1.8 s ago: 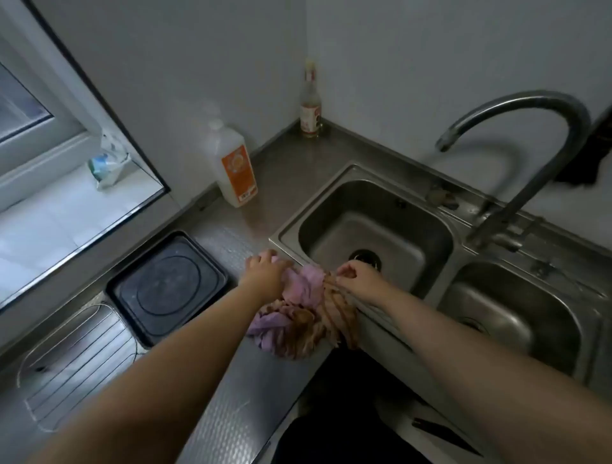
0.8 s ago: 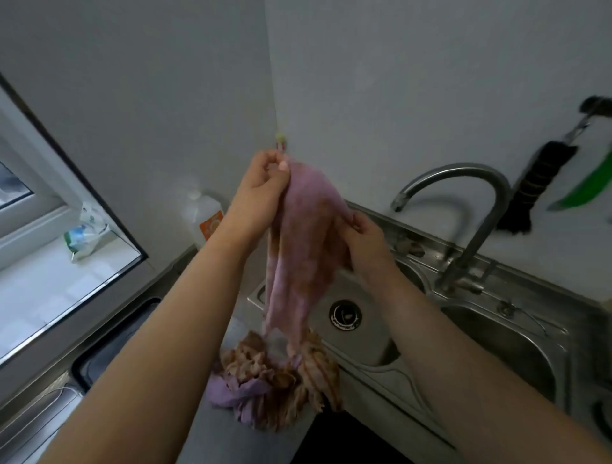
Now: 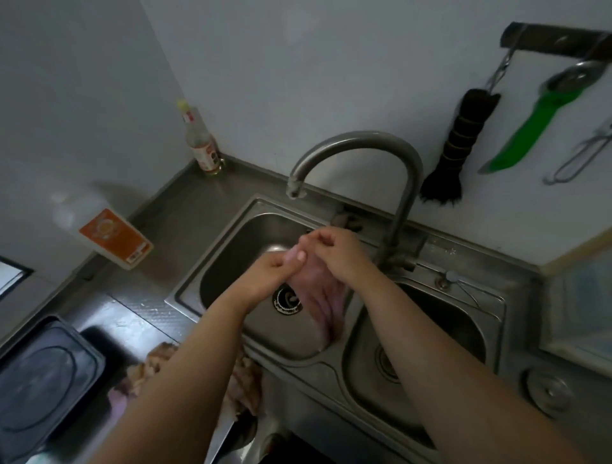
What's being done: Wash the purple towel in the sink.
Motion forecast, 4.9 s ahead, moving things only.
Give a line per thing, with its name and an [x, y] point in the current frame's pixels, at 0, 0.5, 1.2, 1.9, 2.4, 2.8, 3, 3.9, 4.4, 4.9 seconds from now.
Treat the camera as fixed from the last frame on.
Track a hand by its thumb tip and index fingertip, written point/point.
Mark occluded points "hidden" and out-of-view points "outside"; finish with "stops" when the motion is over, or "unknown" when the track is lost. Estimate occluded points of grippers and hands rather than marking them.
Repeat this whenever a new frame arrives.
stained purple towel: [318, 287] [306, 252] [309, 246] [300, 249] [300, 264] [294, 261] [302, 260] [304, 255] [298, 246] [295, 226]
left hand: [305, 248]/[316, 268] [285, 221]/[306, 226] [285, 210]/[298, 212] [286, 208]/[291, 221] [295, 205]/[305, 216] [290, 205]/[303, 213] [301, 207]/[315, 216] [290, 204]/[305, 216] [295, 197]/[304, 208] [275, 199]/[286, 221]
right hand: [305, 236]/[303, 242] [423, 233]/[419, 241] [428, 237]/[421, 243] [302, 208]/[298, 225] [298, 201]/[291, 213] [294, 200]/[287, 218] [305, 195]/[298, 210] [297, 200]/[292, 215] [294, 192]/[295, 210] [303, 186]/[299, 204]

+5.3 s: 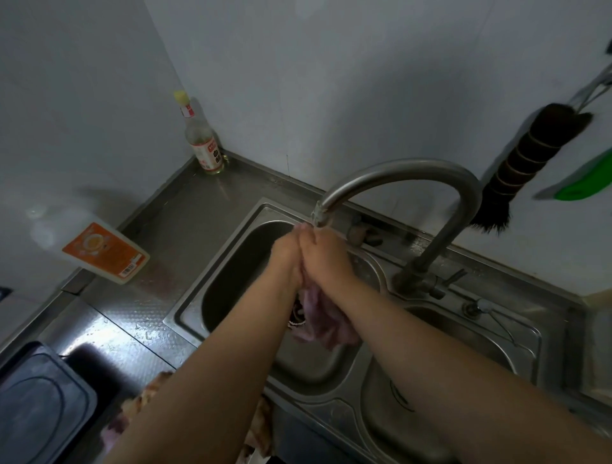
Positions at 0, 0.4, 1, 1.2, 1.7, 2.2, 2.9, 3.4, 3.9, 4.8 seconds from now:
stained purple towel: [321, 263] [324, 271] [336, 267] [333, 260] [328, 258] [342, 278] [332, 282] [316, 269] [307, 286] [312, 276]

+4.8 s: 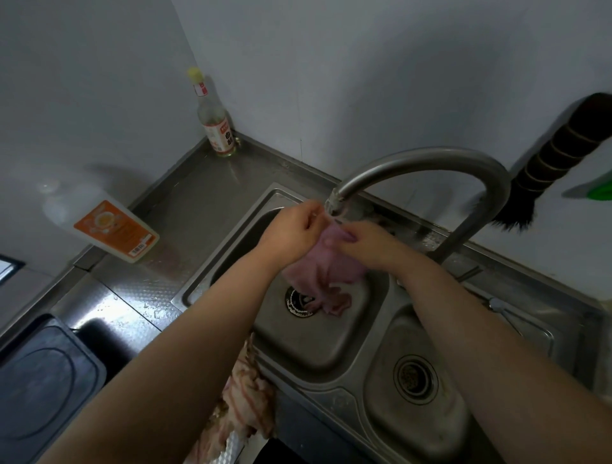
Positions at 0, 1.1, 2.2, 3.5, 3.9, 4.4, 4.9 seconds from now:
stained purple towel: [323, 266] [328, 286] [337, 276] [340, 264] [344, 253] [350, 243] [333, 276]
left hand: [325, 214]/[323, 227] [320, 206]/[335, 221] [338, 218]/[348, 231] [322, 225]/[340, 243] [326, 231]/[325, 256] [312, 228]/[325, 228] [329, 221]/[342, 234]
right hand: [324, 240]/[333, 250] [317, 202]/[315, 235] [341, 208]/[333, 229] [330, 211]/[322, 226] [347, 203]/[337, 214] [375, 197]/[357, 206] [335, 208]/[329, 222]

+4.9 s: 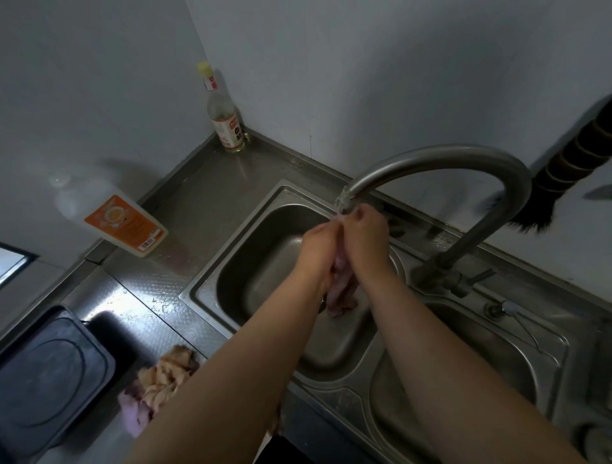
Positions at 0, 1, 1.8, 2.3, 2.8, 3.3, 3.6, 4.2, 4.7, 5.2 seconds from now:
stained purple towel: [341, 276] [345, 257] [337, 269] [355, 249] [329, 282] [335, 254] [338, 257] [340, 275] [332, 250] [327, 252]
left hand: [339, 219]/[352, 233] [319, 223]/[321, 250] [332, 210]/[331, 229] [333, 246]/[338, 251] [325, 213]/[338, 224] [320, 195]/[326, 223] [326, 264]/[328, 245] [333, 213]/[351, 229] [347, 248]/[344, 241] [295, 200]/[307, 220]
right hand: [345, 206]/[339, 220] [365, 194]/[360, 219] [314, 240]/[329, 253] [361, 199]/[352, 207] [325, 209]/[322, 234] [344, 208]/[343, 210] [340, 237]/[339, 242] [328, 207]/[326, 226] [358, 191]/[353, 210] [342, 248]/[335, 247]

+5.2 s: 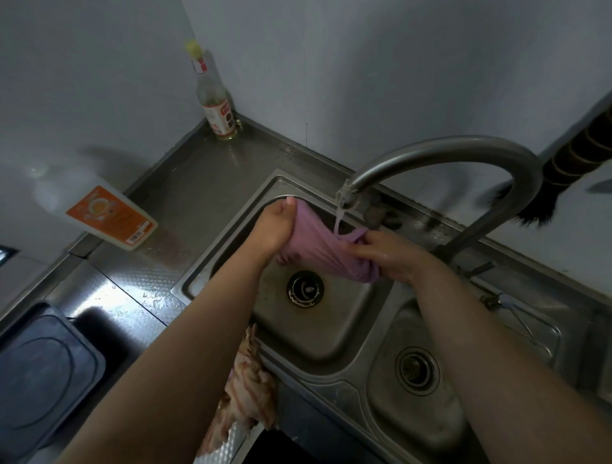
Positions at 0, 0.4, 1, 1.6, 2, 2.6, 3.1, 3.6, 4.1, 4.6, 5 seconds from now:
stained purple towel: [325, 247] [342, 271] [337, 245] [332, 241] [324, 260] [335, 244] [311, 294] [318, 264] [328, 244] [321, 242] [320, 243]
left hand: [292, 193]/[304, 213] [343, 207]/[352, 224] [321, 222]/[327, 233] [338, 224]/[329, 240] [330, 210]/[346, 215] [309, 241]/[330, 277] [328, 225]/[333, 248] [317, 238]/[321, 231] [312, 228]/[323, 220] [313, 184]/[316, 206] [326, 194]/[324, 181]
right hand: [341, 243]/[334, 241] [328, 190]/[328, 204] [362, 197]/[361, 206] [358, 192]/[350, 203] [317, 217]/[306, 199] [341, 221]/[341, 227] [342, 309]/[341, 311] [336, 270]/[341, 266] [350, 222]/[352, 226] [318, 257]/[320, 254] [334, 273]/[329, 271]

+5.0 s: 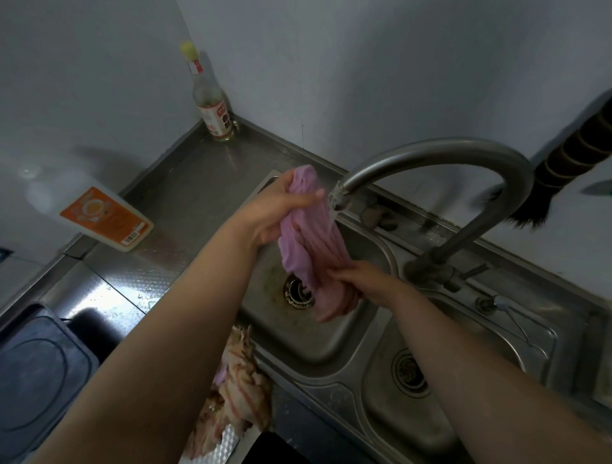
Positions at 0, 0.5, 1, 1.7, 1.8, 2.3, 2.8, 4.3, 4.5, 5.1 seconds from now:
stained purple towel: [314, 244] [320, 254] [334, 266] [326, 245] [324, 242] [329, 238] [332, 280] [331, 283] [326, 275] [325, 251]
left hand: [319, 196]/[318, 182] [309, 219]/[318, 227] [329, 212]/[342, 236] [332, 239]/[320, 240] [324, 256]/[308, 241] [287, 215]/[303, 229] [321, 216]/[336, 222] [322, 222]/[332, 233] [329, 221]/[338, 235] [307, 232]/[324, 242]
right hand: [329, 274]/[324, 273] [318, 230]/[318, 226] [329, 200]/[326, 226] [352, 195]/[346, 216] [351, 191]/[346, 212] [346, 215]/[339, 223] [321, 207]/[319, 235] [322, 208]/[317, 232] [330, 208]/[325, 229] [321, 208]/[310, 228]

